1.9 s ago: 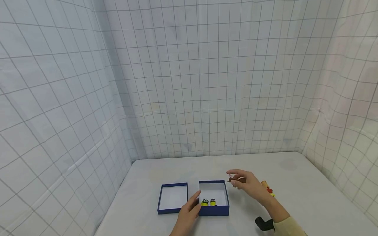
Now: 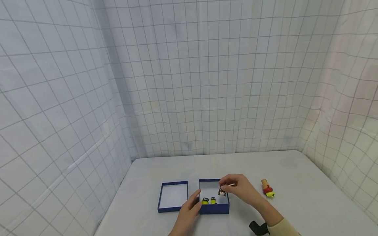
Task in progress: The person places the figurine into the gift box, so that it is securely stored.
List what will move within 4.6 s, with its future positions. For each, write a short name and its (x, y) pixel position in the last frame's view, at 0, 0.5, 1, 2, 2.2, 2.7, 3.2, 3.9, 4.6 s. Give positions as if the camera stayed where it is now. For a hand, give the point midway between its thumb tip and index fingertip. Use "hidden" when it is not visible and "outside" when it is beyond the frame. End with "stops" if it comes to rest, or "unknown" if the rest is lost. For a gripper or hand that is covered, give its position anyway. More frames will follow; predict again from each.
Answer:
small brown-haired figurine: (222, 191) (221, 195) (221, 196) (221, 200) stops
right hand: (214, 185) (212, 189) (212, 189) (212, 198) (212, 199) (213, 199) (213, 197) (218, 187) (237, 180)

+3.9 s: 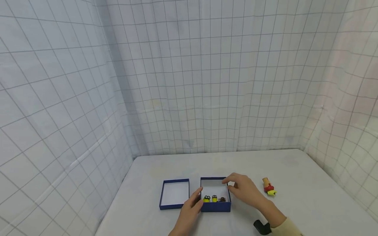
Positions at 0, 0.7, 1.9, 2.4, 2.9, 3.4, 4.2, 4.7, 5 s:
red, yellow and tan figurine: (269, 187) (269, 187) (269, 187) (269, 187) (267, 186) (265, 186) (260, 188) stops
right hand: (219, 185) (238, 178) (261, 175) (263, 178) (261, 180) (257, 183) (251, 188) stops

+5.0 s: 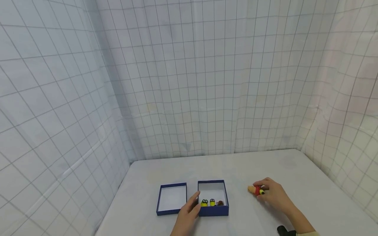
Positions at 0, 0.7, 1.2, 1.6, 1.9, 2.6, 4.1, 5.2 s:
red, yellow and tan figurine: (257, 190) (255, 193) (254, 193) (254, 193) (254, 193) (252, 189) (244, 190) (236, 186)
right hand: (248, 191) (247, 194) (244, 192) (246, 193) (246, 193) (244, 190) (236, 189) (228, 186)

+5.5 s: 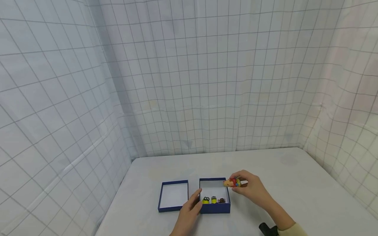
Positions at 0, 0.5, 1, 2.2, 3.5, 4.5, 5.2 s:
red, yellow and tan figurine: (233, 183) (227, 183) (221, 184) (215, 187) (215, 191) stops
right hand: (225, 183) (219, 183) (214, 184) (207, 188) stops

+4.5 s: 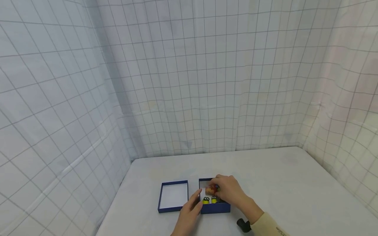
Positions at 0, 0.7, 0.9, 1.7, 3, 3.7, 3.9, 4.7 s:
right hand: (206, 190) (207, 188) (209, 187) (207, 179) (178, 188) (173, 197) stops

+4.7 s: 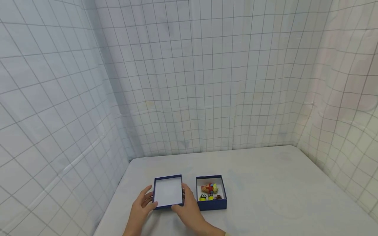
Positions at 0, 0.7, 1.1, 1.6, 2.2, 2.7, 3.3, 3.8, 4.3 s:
blue gift box lid with white inside: (168, 192) (169, 189) (172, 187) (175, 185) (182, 180) (188, 178) (196, 175) (202, 174) (206, 174)
left hand: (149, 193) (150, 189) (152, 189) (156, 187) (163, 183) (169, 180) (178, 178) (183, 180) (186, 181)
right hand: (171, 194) (174, 189) (177, 186) (181, 184) (189, 179) (195, 176) (204, 175) (211, 176) (215, 176)

